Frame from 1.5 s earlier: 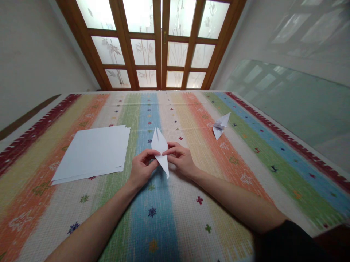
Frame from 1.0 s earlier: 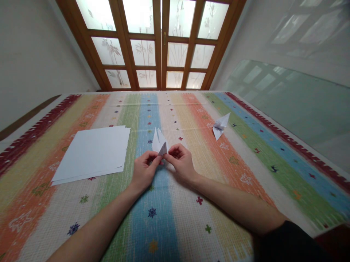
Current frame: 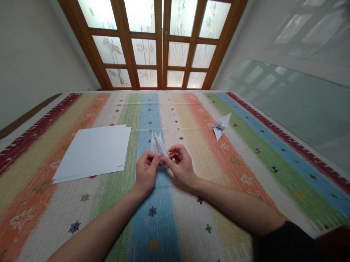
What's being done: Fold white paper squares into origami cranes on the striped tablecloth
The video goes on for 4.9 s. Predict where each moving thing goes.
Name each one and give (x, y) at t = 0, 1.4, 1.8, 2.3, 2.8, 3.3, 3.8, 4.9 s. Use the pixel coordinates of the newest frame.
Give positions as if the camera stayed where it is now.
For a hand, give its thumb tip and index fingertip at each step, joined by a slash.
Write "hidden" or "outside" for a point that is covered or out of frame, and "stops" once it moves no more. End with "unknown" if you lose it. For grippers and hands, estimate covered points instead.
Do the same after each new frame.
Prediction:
white origami paper crane: (159, 147) (167, 155) (162, 150) (164, 149) (166, 148) (165, 154) (166, 168) (163, 152)
left hand: (161, 154)/(157, 162) (169, 159)/(167, 156) (160, 152)/(156, 154) (170, 161)/(163, 157) (165, 160)/(164, 155) (163, 159)/(161, 161) (160, 160)/(158, 167) (162, 156)/(158, 149)
right hand: (163, 159)/(169, 152) (171, 146)/(172, 153) (160, 162)/(165, 150) (164, 159)/(168, 154) (167, 156)/(169, 154) (165, 158)/(168, 160) (165, 164)/(167, 167) (165, 159)/(166, 157)

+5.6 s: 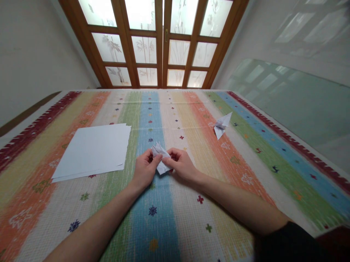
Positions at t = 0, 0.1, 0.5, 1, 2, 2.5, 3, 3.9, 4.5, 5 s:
white origami paper crane: (161, 158) (162, 159) (160, 162) (160, 163) (163, 154) (163, 158) (164, 150) (161, 147) (162, 154) (160, 156)
left hand: (163, 154)/(162, 156) (164, 155)/(163, 157) (159, 152)/(156, 158) (158, 150)/(156, 158) (160, 156)/(160, 160) (164, 160)/(161, 168) (150, 150)/(150, 156) (145, 146)/(141, 152) (161, 157)/(158, 152) (158, 152)/(159, 153)
right hand: (161, 159)/(164, 160) (162, 158)/(166, 162) (159, 170)/(162, 163) (160, 169)/(164, 166) (171, 154)/(163, 156) (169, 155)/(170, 158) (176, 145)/(177, 150) (178, 143)/(180, 148) (170, 151)/(171, 155) (172, 151)/(171, 154)

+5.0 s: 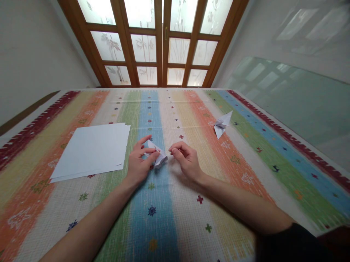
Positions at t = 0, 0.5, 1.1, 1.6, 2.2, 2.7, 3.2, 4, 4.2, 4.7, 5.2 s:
white origami paper crane: (159, 156) (164, 161) (162, 159) (161, 161) (162, 162) (161, 162) (162, 163) (156, 155) (158, 157) (162, 158) (159, 149)
left hand: (157, 152)/(158, 153) (166, 162)/(166, 164) (165, 159)/(166, 160) (162, 158)/(164, 158) (163, 157)/(165, 157) (161, 155)/(163, 156) (163, 156)/(164, 155) (151, 149)/(158, 148) (145, 147)/(157, 147) (159, 155)/(159, 148) (152, 148)/(149, 141)
right hand: (171, 150)/(170, 154) (168, 159)/(162, 158) (168, 156)/(168, 160) (166, 156)/(165, 158) (165, 157)/(165, 159) (164, 159)/(167, 154) (164, 157)/(167, 158) (156, 179)/(161, 158) (156, 174)/(165, 162) (168, 154)/(169, 150) (168, 149)/(171, 144)

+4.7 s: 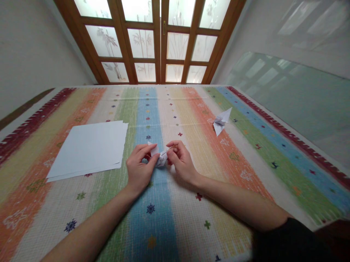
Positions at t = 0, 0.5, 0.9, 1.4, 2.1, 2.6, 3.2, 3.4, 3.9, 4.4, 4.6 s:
white origami paper crane: (160, 156) (157, 147) (161, 150) (162, 142) (161, 141) (165, 144) (166, 143) (166, 144) (166, 143) (170, 140) (170, 140)
left hand: (157, 153)/(157, 146) (150, 146)/(146, 139) (152, 146)/(150, 152) (147, 143)/(144, 150) (141, 141)/(141, 148) (150, 147)/(147, 157) (147, 145)/(147, 153) (147, 145)/(146, 154) (147, 147)/(146, 154) (147, 145)/(147, 146) (147, 146)/(146, 143)
right hand: (166, 152)/(167, 148) (166, 147)/(169, 142) (166, 145)/(173, 151) (178, 135)/(179, 141) (182, 135)/(183, 140) (179, 134)/(185, 141) (180, 134)/(182, 140) (180, 135)/(182, 141) (180, 134)/(183, 141) (180, 132)/(181, 129) (185, 131)/(182, 130)

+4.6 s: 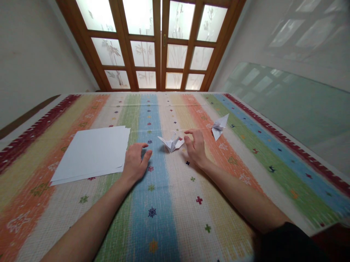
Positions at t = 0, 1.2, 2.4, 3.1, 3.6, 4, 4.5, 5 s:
white origami paper crane: (171, 144) (227, 129) (228, 133) stops
white square paper sheet: (94, 152) (94, 152) (94, 152) (94, 149) (152, 139) (169, 156) (170, 159) (167, 155)
left hand: (149, 150)/(148, 147) (152, 154)/(151, 146) (144, 150)/(140, 140) (119, 164)/(118, 161) (156, 166)/(154, 166) (182, 202)/(180, 185) (152, 172)/(160, 163) (145, 169)/(151, 165)
right hand: (185, 136)/(183, 135) (233, 129)/(233, 131) (233, 129)/(242, 126) (194, 159)/(192, 155) (185, 167)/(186, 159) (182, 177)/(172, 171) (185, 174)/(173, 173) (191, 163)/(184, 161)

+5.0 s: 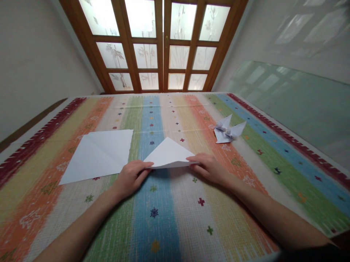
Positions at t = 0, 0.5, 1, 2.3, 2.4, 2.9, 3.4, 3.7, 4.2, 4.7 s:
white square paper sheet: (169, 156) (169, 154) (172, 154) (175, 176) (174, 175) (171, 158) stops
left hand: (148, 169)/(153, 166) (158, 160)/(161, 148) (168, 165)/(169, 153) (144, 183)/(160, 171) (144, 183)/(160, 170) (153, 174)/(156, 174) (151, 159)/(150, 146) (176, 167)/(174, 152) (178, 166)/(176, 152) unknown
right hand: (193, 164)/(186, 162) (188, 155)/(185, 150) (188, 155)/(185, 155) (196, 189)/(186, 180) (197, 187)/(187, 182) (192, 161)/(188, 165) (190, 154)/(186, 147) (188, 153)/(184, 151) stops

